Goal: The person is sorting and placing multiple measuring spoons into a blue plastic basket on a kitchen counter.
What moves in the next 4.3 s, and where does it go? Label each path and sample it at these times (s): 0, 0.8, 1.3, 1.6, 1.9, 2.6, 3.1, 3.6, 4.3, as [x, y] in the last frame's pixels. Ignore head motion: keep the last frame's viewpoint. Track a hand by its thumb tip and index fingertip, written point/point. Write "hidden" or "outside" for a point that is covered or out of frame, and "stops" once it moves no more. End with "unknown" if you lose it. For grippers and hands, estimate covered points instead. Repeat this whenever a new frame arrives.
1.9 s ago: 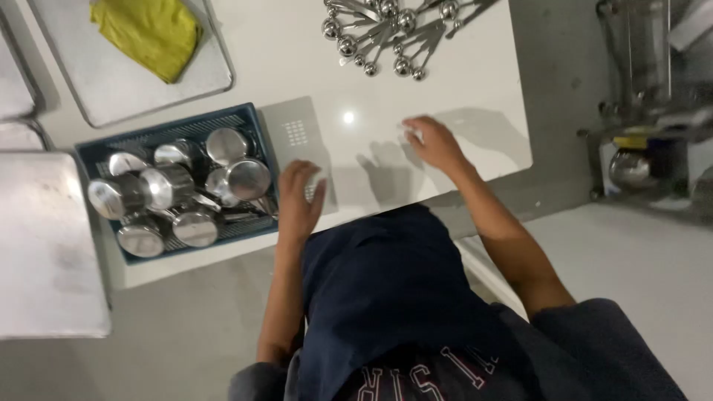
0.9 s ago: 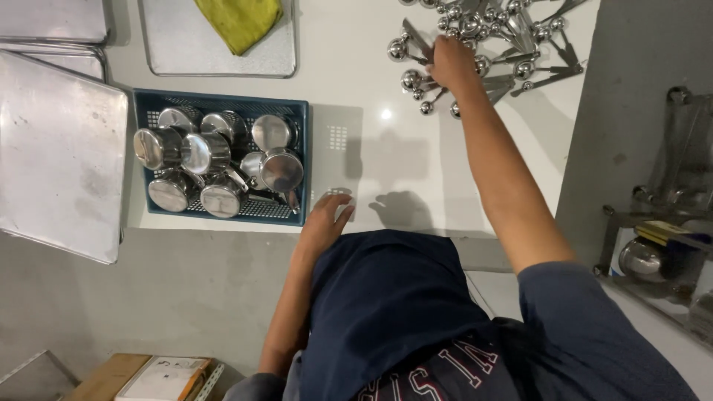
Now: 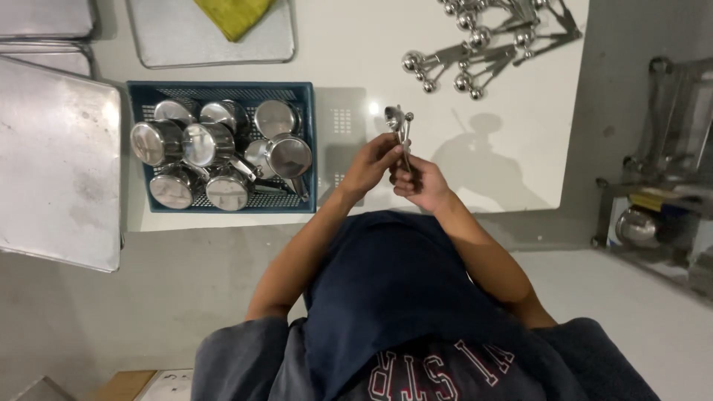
steel measuring spoon set: [401, 134] [390, 149] [384, 148] [384, 141] [379, 144] [378, 145] [391, 147] stops
left hand: [402, 148]/[407, 144] [378, 149]/[387, 143] [388, 146]/[391, 144] [388, 139]/[390, 142] [377, 127]/[379, 126] [378, 142]/[382, 141] [387, 151]/[389, 147] [382, 146]/[395, 153] [379, 146]/[394, 155]
right hand: [409, 153]/[405, 166] [415, 158]/[410, 158] [416, 158]/[408, 157] [404, 178]/[389, 166] [399, 183]/[385, 174] [443, 165]/[403, 172] [408, 158]/[407, 147] [388, 159]/[387, 147] [395, 154]/[394, 143]

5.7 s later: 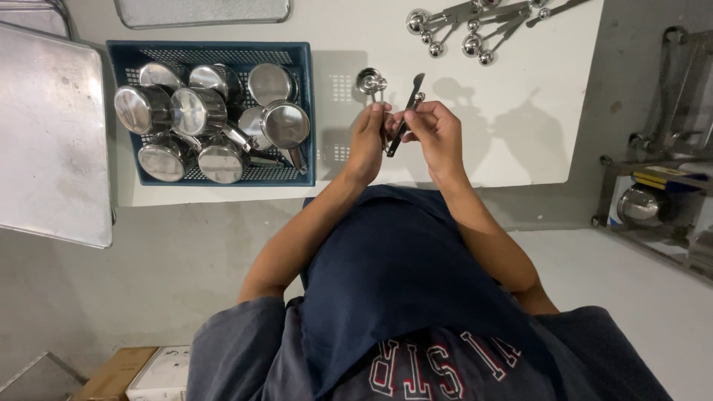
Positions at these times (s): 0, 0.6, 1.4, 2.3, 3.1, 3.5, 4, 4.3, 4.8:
steel measuring spoon set: [389, 107] [386, 106] [395, 105] [380, 126] [241, 126] [277, 86] [324, 116] [324, 117] [319, 123]
left hand: [376, 105]/[391, 111] [381, 104]/[389, 123] [387, 105]/[402, 115] [374, 138]/[384, 157] [236, 169]/[249, 174] [198, 142]/[197, 130] [277, 147]/[277, 100] [281, 150]/[280, 98] [288, 154]/[282, 95]
right hand: [409, 112]/[410, 113] [410, 110]/[413, 113] [418, 97]/[433, 86] [376, 138]/[363, 141] [228, 145]/[226, 140] [265, 106]/[262, 94] [313, 134]/[313, 124] [313, 135]/[313, 124] [309, 141]/[311, 143]

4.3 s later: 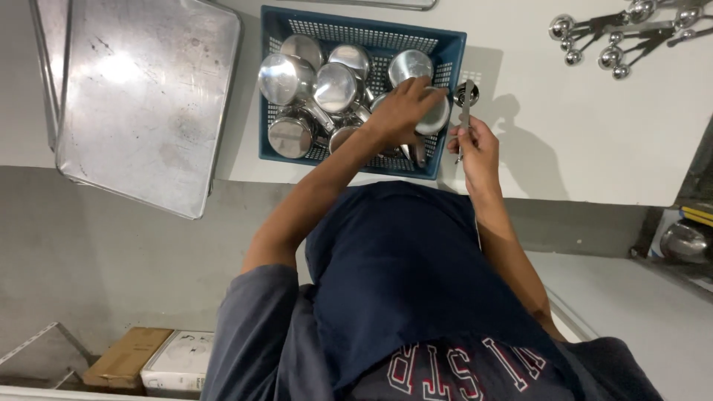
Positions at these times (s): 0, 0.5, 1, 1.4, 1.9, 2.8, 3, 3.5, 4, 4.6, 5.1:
steel measuring spoon set: [466, 111] [455, 118] [445, 135] [440, 115] [424, 79] [446, 124] [442, 114] [420, 92] stops
steel measuring spoon set: [579, 31] [579, 31] [579, 31] [579, 31] [579, 31] [579, 31] [579, 31] [579, 31] [579, 31] [579, 31] [558, 57]
steel measuring cup with handle: [430, 111] [430, 113] [430, 114] [417, 85] [385, 57] [368, 51] stops
left hand: [419, 140]/[445, 86] [433, 145]/[442, 84] [431, 117]/[413, 112] [418, 87]/[411, 62] [387, 66]/[389, 30] [417, 78]/[414, 71] [407, 77]/[414, 59] [385, 85]/[387, 74] [414, 130]/[422, 108] [510, 143]/[512, 128] [520, 164]/[513, 152]
right hand: [460, 128]/[459, 117] [450, 134]/[448, 136] [429, 142]/[428, 134] [426, 121]/[422, 112] [408, 95]/[401, 93] [437, 137]/[431, 134] [433, 136]/[431, 131] [413, 115]/[413, 102] [496, 165]/[496, 155] [641, 28]/[645, 4] [583, 62]/[582, 46]

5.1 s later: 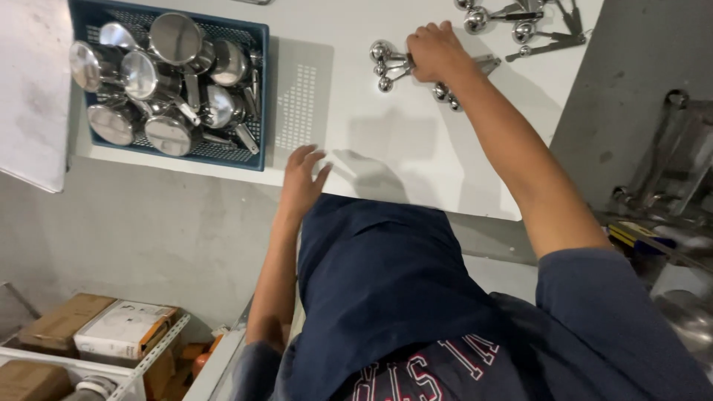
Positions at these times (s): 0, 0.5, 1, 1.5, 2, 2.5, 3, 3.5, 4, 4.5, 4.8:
steel measuring spoon set: [399, 63] [365, 92] [363, 132] [368, 119] [368, 130] [358, 131] [361, 131] [364, 134] [357, 134] [346, 123] [339, 125]
left hand: [327, 167]/[320, 154] [331, 156]/[330, 148] [355, 144]/[370, 136] [362, 132]/[365, 126] [339, 121]/[342, 119] [337, 135]/[349, 126] [330, 122]/[351, 119] [337, 125]/[348, 133] [341, 123]/[342, 132] [333, 116]/[343, 117] [322, 116]/[317, 108]
right hand: [416, 71]/[415, 55] [374, 97]/[372, 87] [376, 152]/[358, 159] [359, 155]/[369, 136] [382, 150]/[375, 138] [363, 150]/[366, 142] [361, 153]/[366, 143] [372, 142]/[377, 138] [374, 141]/[378, 134] [384, 141]/[378, 132] [383, 143]/[380, 130]

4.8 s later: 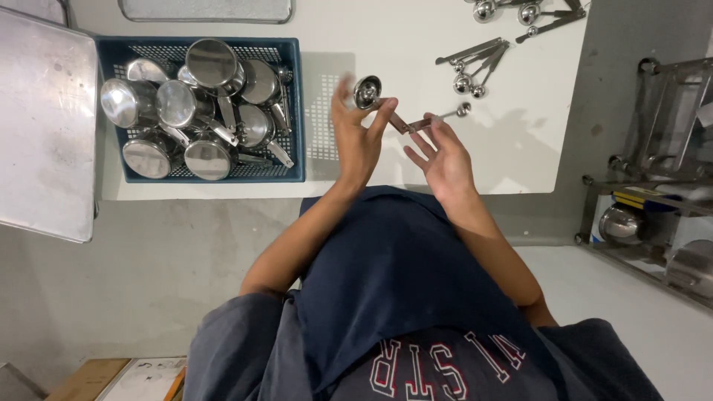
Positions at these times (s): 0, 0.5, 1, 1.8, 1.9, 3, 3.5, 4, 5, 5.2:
steel measuring spoon set: [397, 113] [385, 107] [385, 109] [375, 96] [378, 100] [383, 113] [381, 116] [397, 130] [410, 105] [407, 103]
left hand: [395, 99]/[386, 93] [401, 93]/[399, 100] [383, 78]/[390, 79] [362, 61]/[370, 48] [363, 66]/[371, 53] [380, 97]/[381, 73] [380, 102]/[382, 67] [388, 106]/[397, 81] [403, 99]/[429, 98] [401, 98]/[425, 95]
right hand: [437, 125]/[428, 116] [393, 152]/[386, 128] [402, 147]/[391, 137] [392, 175]/[389, 111] [389, 169]/[390, 111] [404, 131]/[397, 131] [402, 147]/[399, 146] [428, 163]/[438, 156] [424, 76]/[442, 50] [422, 77]/[433, 59]

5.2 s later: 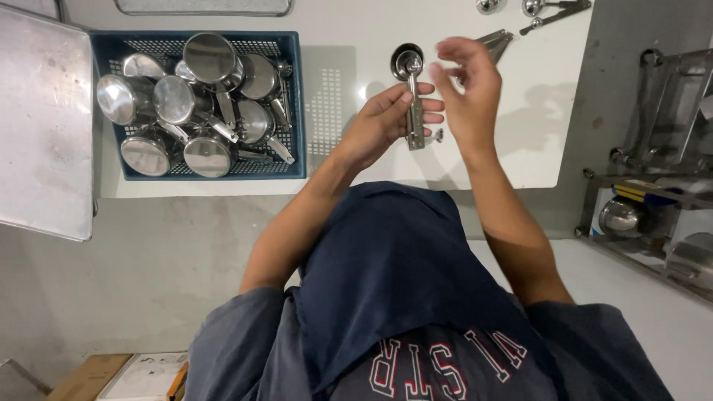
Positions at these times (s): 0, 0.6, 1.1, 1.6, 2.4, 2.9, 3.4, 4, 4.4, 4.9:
steel measuring spoon set: [413, 98] [376, 93] [368, 94] [389, 115] [412, 110] [404, 109] [399, 111] [396, 115] [381, 108] [345, 103]
left hand: [407, 93]/[431, 90] [368, 72]/[387, 68] [361, 71]/[378, 65] [373, 82]/[402, 87] [412, 115]/[424, 116] [405, 108]/[415, 109] [393, 102]/[408, 112] [400, 109]/[401, 117] [324, 148]/[326, 146] [323, 173]/[327, 162]
right hand: [429, 72]/[440, 53] [421, 155]/[417, 131] [379, 181]/[371, 167] [470, 145]/[465, 131] [427, 82]/[439, 78] [407, 110]/[416, 97] [407, 108]/[415, 86] [402, 139]/[396, 116] [388, 134]/[376, 140] [338, 123]/[328, 125]

